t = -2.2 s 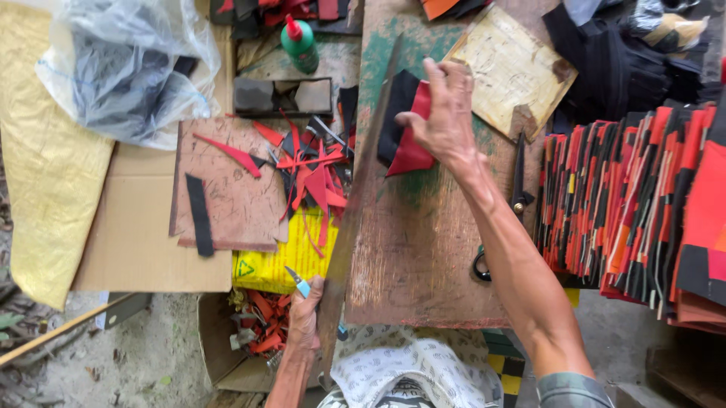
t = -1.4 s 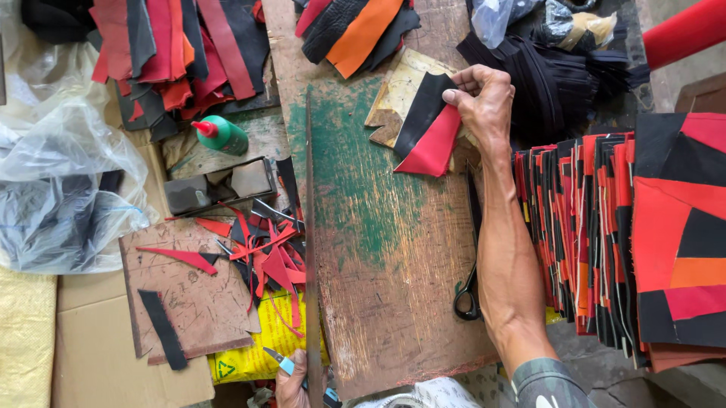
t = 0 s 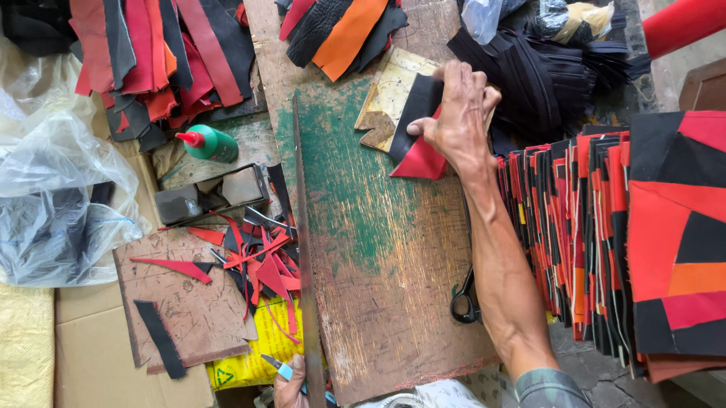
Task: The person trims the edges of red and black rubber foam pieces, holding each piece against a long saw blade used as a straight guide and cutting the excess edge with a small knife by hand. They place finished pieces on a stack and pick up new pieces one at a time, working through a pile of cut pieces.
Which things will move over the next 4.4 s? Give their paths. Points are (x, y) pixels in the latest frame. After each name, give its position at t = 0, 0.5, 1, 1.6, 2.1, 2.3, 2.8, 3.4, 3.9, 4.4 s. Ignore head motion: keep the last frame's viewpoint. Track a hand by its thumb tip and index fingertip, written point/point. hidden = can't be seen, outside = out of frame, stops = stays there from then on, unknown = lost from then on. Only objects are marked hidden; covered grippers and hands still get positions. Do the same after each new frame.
long rusty saw blade: (306, 258) (309, 252) (308, 250) (305, 252) (304, 253) (304, 251) (306, 252) (316, 237) (319, 256) (319, 256)
small blue-handled knife: (285, 371) (285, 364) (283, 364) (280, 367) (280, 366) (281, 365) (280, 366) (268, 348) (309, 258) (280, 262)
red and black foam piece: (417, 128) (436, 105) (421, 119) (421, 117) (420, 117) (420, 116) (422, 115) (416, 105) (398, 130) (369, 169)
left hand: (297, 357)/(314, 352) (297, 351)/(310, 346) (295, 351)/(310, 343) (294, 354)/(306, 347) (292, 353)/(306, 346) (293, 352)/(303, 343) (291, 352)/(304, 345) (283, 335)/(288, 355) (323, 258)/(289, 232) (345, 163)/(344, 149)
right hand: (410, 122)/(439, 78) (461, 124)/(484, 102) (440, 153)/(454, 132) (433, 152)/(448, 116) (431, 151)/(442, 97) (432, 151)/(444, 94) (413, 143)/(441, 96) (405, 132)/(446, 69) (401, 107)/(405, 86) (359, 90)/(358, 93)

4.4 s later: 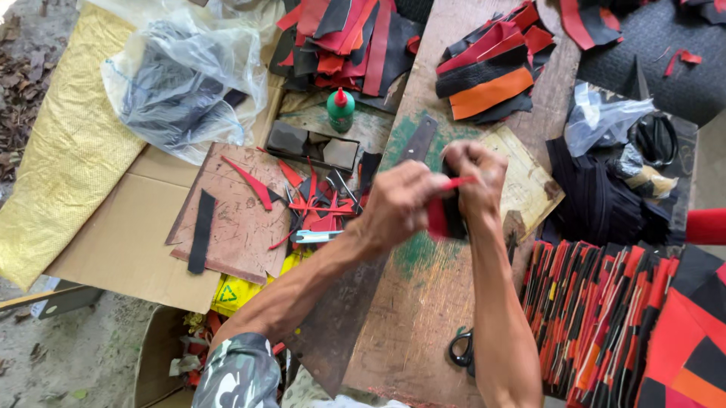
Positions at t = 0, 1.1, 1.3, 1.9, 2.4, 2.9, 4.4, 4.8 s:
small blue-handled knife: (315, 237) (315, 237) (315, 237) (315, 237) hidden hidden (334, 211) (333, 191)
red and black foam piece: (446, 207) hidden hidden (330, 24) stops
orange and black foam piece: (485, 84) (485, 84) (499, 92) (525, 169) (516, 186) (520, 188) (508, 185) (506, 181)
left hand: (438, 191)/(450, 179) (317, 6)/outside (350, 5)/(341, 3) (477, 168)/(477, 155) (467, 176)/(466, 169) (466, 176)/(467, 166) (327, 220)/(328, 195) (324, 198)/(323, 186)
right hand: (458, 149)/(454, 150) (494, 113)/(537, 96) (492, 110)/(534, 94) (521, 162)/(540, 151) (500, 197)/(514, 181) (481, 204)/(507, 181) (466, 198)/(508, 164) (469, 183)/(511, 151)

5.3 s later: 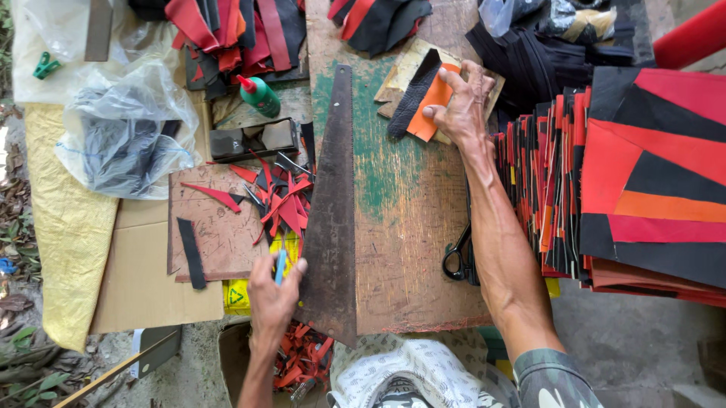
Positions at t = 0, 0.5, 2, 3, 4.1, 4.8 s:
long rusty saw blade: (332, 206) (333, 204) (319, 227) (348, 245) (369, 233) (382, 229)
small blue-handled knife: (280, 265) (292, 284) (287, 301) (333, 314) (348, 323) (358, 350)
orange and black foam piece: (423, 97) (414, 118) (373, 126) (352, 143) (355, 124) (357, 138)
left hand: (302, 260)/(282, 252) (320, 284)/(298, 281) (306, 294)/(310, 287) (350, 300)/(363, 309) (362, 305)/(366, 327) (373, 331)/(379, 358)
right hand: (422, 113)/(441, 71) (436, 103)/(417, 85) (388, 135)/(396, 114) (369, 172)/(362, 129) (359, 152)/(353, 121) (367, 171)/(361, 136)

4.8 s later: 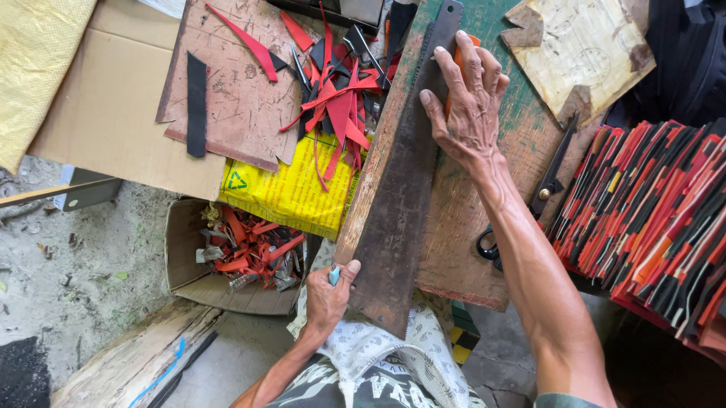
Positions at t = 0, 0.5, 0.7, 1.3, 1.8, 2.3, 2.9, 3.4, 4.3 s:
small blue-handled knife: (335, 275) (334, 275) (335, 277) (336, 277) (335, 277) (313, 266) (375, 129) (404, 61) (408, 62)
left hand: (355, 263)/(349, 288) (357, 265)/(347, 293) (359, 267)/(349, 294) (358, 267)/(346, 297) (357, 266)/(343, 297) (330, 255)/(325, 280) (378, 120)/(387, 109) (410, 54)/(413, 49) (412, 54)/(411, 71)
right hand: (423, 95)/(440, 51) (444, 90)/(444, 53) (443, 90)/(442, 54) (435, 95)/(442, 54) (433, 93)/(442, 53) (408, 138)/(442, 48) (404, 141)/(435, 50) (401, 154)/(427, 59) (400, 156)/(424, 62)

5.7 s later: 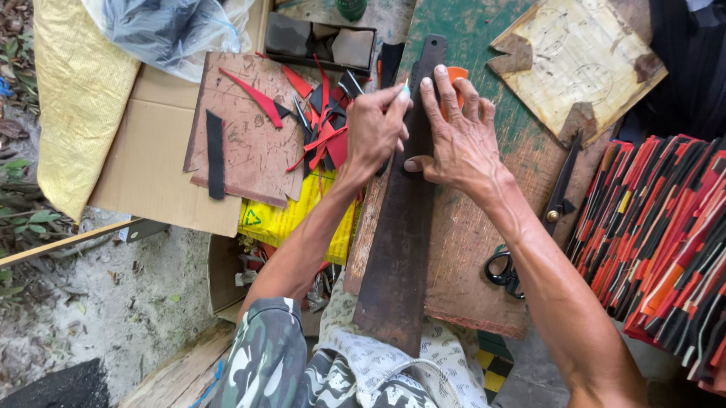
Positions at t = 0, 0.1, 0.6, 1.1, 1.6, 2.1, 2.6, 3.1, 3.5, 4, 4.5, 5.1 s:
small blue-handled knife: (404, 95) (408, 89) (411, 88) (394, 159) (380, 182) (408, 90) (411, 86) (402, 126) (385, 190) (408, 87) (410, 84) (411, 82)
left hand: (407, 94)/(412, 90) (411, 82)/(416, 83) (414, 80)/(415, 105) (391, 155)/(394, 155) (383, 179)/(390, 180) (409, 83)/(417, 93) (413, 76)/(412, 101) (399, 125)/(399, 142) (386, 190)/(389, 184) (410, 82)/(418, 92) (413, 76)/(417, 98) (411, 73)/(410, 105)

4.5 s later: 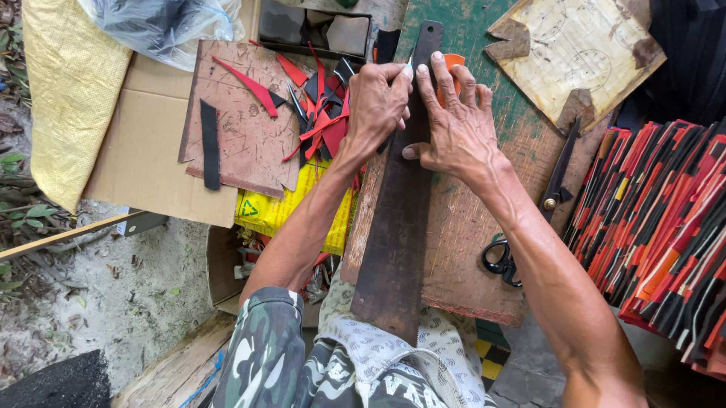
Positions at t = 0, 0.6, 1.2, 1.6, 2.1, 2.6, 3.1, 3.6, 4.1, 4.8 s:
small blue-handled knife: (407, 74) (408, 71) (401, 109) (383, 175) (371, 153) (408, 73) (407, 76) (386, 159) (378, 124) (379, 31)
left hand: (410, 65)/(414, 88) (408, 62)/(407, 95) (400, 107)/(394, 121) (384, 173)/(383, 180) (373, 154)/(382, 155) (410, 64)/(417, 83) (409, 65)/(408, 97) (386, 154)/(383, 171) (383, 126)/(387, 136) (394, 25)/(387, 38)

